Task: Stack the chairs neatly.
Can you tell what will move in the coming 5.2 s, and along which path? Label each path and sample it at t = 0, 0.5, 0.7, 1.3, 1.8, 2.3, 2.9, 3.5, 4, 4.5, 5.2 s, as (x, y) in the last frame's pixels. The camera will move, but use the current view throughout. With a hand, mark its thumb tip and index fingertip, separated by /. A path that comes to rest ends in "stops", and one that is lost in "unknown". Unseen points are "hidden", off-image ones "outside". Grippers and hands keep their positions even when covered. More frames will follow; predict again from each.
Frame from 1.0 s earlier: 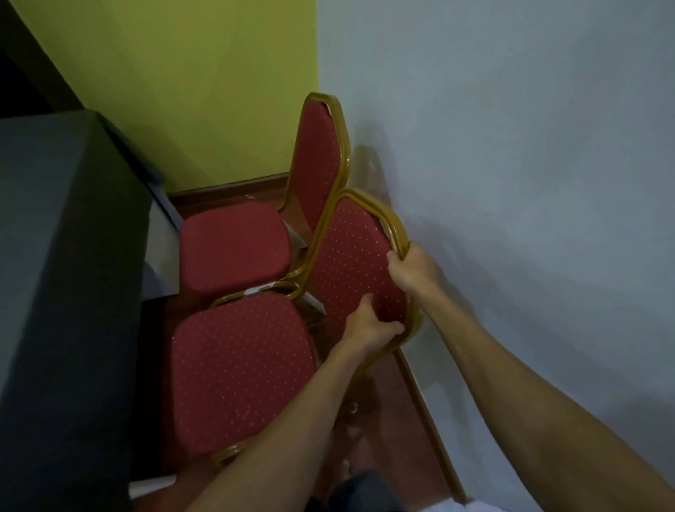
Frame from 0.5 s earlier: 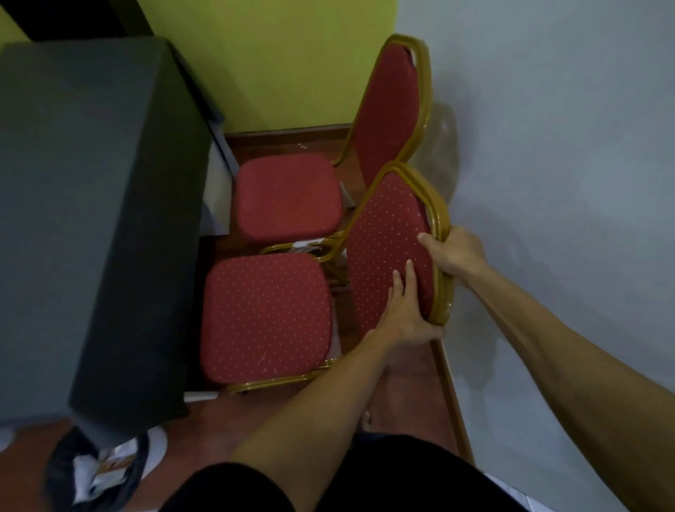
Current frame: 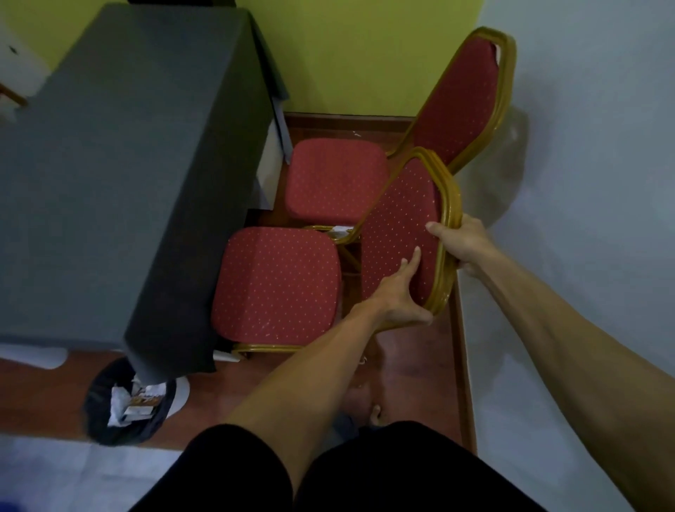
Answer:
red padded chair with gold frame: (327, 277) (327, 278) (327, 279) (312, 273) (309, 277) (307, 280) (306, 283) (306, 283) (306, 283) (306, 283) (312, 280)
red padded chair with gold frame: (382, 169) (382, 169) (382, 169) (382, 169) (382, 169) (382, 169) (382, 169) (384, 155) (350, 149) (347, 148) (344, 166)
left hand: (431, 325)/(413, 245) (457, 324)/(415, 254) (451, 311)/(417, 249) (419, 299)/(390, 239) (420, 306)/(392, 250) (439, 258)/(396, 234) (492, 125)/(467, 104) (502, 94)/(472, 95) (434, 92)/(419, 100) (412, 110)/(394, 114) (424, 191)/(411, 200)
right hand: (428, 220)/(431, 217) (432, 236)/(438, 230) (433, 214)/(435, 215) (406, 213)/(406, 212) (403, 224)/(401, 226) (409, 189)/(409, 212) (505, 88)/(504, 88) (472, 62)/(464, 72) (419, 64)/(417, 74) (407, 57)/(406, 73) (401, 144)/(396, 167)

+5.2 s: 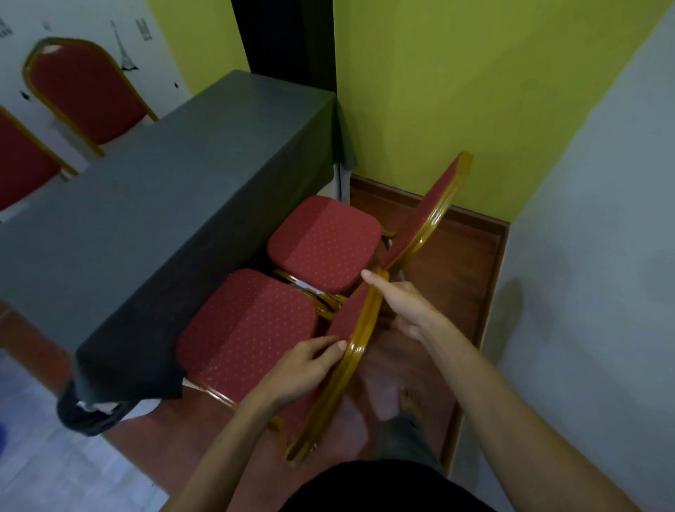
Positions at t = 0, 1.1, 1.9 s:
left hand: (349, 340)/(349, 337) (303, 481)/(324, 394) (315, 481)/(333, 394)
right hand: (358, 275)/(358, 292) (346, 362)/(345, 359) (361, 352)/(353, 370)

